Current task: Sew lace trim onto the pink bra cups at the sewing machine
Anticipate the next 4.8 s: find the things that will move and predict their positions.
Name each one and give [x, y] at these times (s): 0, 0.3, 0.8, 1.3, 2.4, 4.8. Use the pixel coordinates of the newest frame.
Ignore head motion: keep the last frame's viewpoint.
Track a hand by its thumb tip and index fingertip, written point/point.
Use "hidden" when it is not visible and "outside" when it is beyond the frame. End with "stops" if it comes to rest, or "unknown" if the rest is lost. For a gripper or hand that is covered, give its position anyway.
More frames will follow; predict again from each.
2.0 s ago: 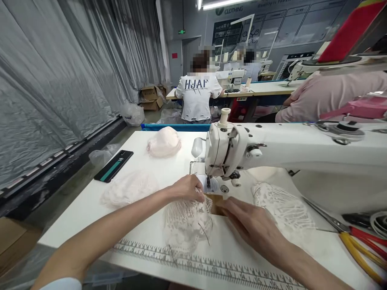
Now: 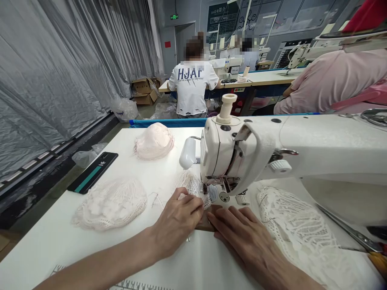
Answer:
left hand: [200, 212]/[203, 215] [200, 213]/[209, 209] [201, 212]/[211, 207] [197, 176]/[196, 181] unknown
right hand: [222, 224]/[208, 221] [222, 224]/[210, 223] [220, 225]/[209, 217] [217, 220]/[208, 206] unknown

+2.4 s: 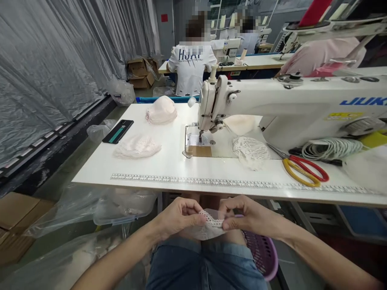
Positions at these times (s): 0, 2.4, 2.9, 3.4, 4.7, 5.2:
pale lace bra cup piece with mesh lining: [207, 225] hidden hidden [202, 219] [203, 232] [195, 237]
white lace bra cup piece with mesh lining: [251, 152] [251, 152] [245, 153] [233, 201] [204, 236] [194, 240]

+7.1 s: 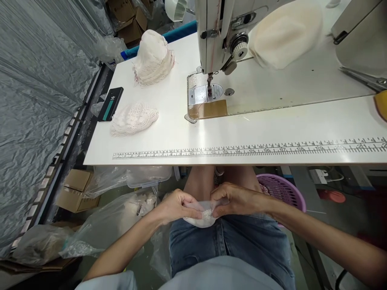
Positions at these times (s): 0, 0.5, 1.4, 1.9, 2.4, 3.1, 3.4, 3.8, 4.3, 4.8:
left hand: [205, 218]/[203, 214] [203, 222]/[205, 217] [198, 225]/[199, 217] [199, 223]/[199, 216] [197, 220]/[197, 217] [201, 218]/[202, 218] [196, 221]/[198, 218] [202, 221]/[201, 219] [199, 224]/[202, 219] [198, 223]/[200, 218]
right hand: [215, 216]/[217, 216] [213, 219]/[217, 220] [216, 220]/[217, 222] [212, 217]/[214, 221] [207, 218]/[211, 220] [204, 219]/[210, 219] [206, 220]/[211, 222] [206, 220]/[211, 222] [207, 222]/[211, 223] [210, 220]/[214, 222]

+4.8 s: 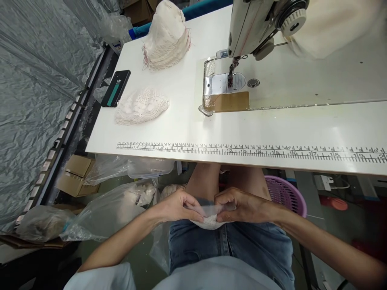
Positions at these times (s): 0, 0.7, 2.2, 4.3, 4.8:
pale lace bra cup piece with mesh lining: [209, 217] [209, 216] [206, 217] [200, 185] [249, 94]
white lace bra cup piece with mesh lining: [210, 217] [210, 215] [207, 217] [325, 123] outside
left hand: [205, 223]/[207, 217] [208, 221]/[205, 217] [207, 218]/[206, 213] [233, 184]/[227, 174] [228, 98]/[231, 105]
right hand: [219, 222]/[223, 223] [219, 224]/[221, 220] [216, 218]/[218, 219] outside/[361, 78] [279, 96]/[278, 108]

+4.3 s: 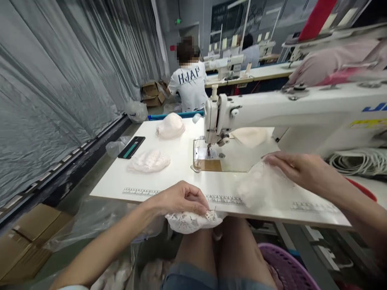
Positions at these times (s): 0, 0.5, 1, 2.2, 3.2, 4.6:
pale lace bra cup piece with mesh lining: [192, 220] [214, 167] [211, 183] [215, 185] [218, 183] [219, 182]
white lace bra cup piece with mesh lining: [261, 185] [282, 177] stops
left hand: [211, 216]/[209, 213] [205, 168]/[207, 171] [208, 196]/[213, 199] [208, 198]/[209, 202] [211, 196]/[211, 199] [209, 195]/[212, 198]
right hand: [261, 164]/[261, 165] [225, 170]/[228, 174] [220, 186]/[218, 190] [226, 225]/[219, 225] [239, 210]/[238, 210] unknown

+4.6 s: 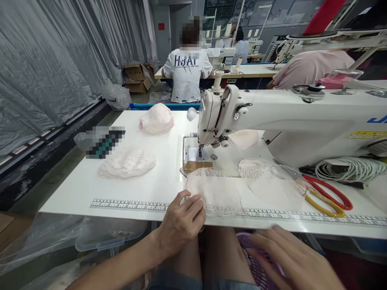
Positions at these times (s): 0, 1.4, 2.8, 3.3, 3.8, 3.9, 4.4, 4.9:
pale lace bra cup piece with mesh lining: [214, 192] [212, 190] [203, 166] [200, 155] [200, 153] [200, 152] [200, 153] [199, 148]
left hand: [202, 208]/[205, 211] [196, 209]/[200, 213] [209, 195]/[202, 179] [207, 168]/[200, 160] [201, 165]/[200, 158] [200, 165]/[200, 160] [196, 166]/[198, 161] [197, 159]/[194, 157]

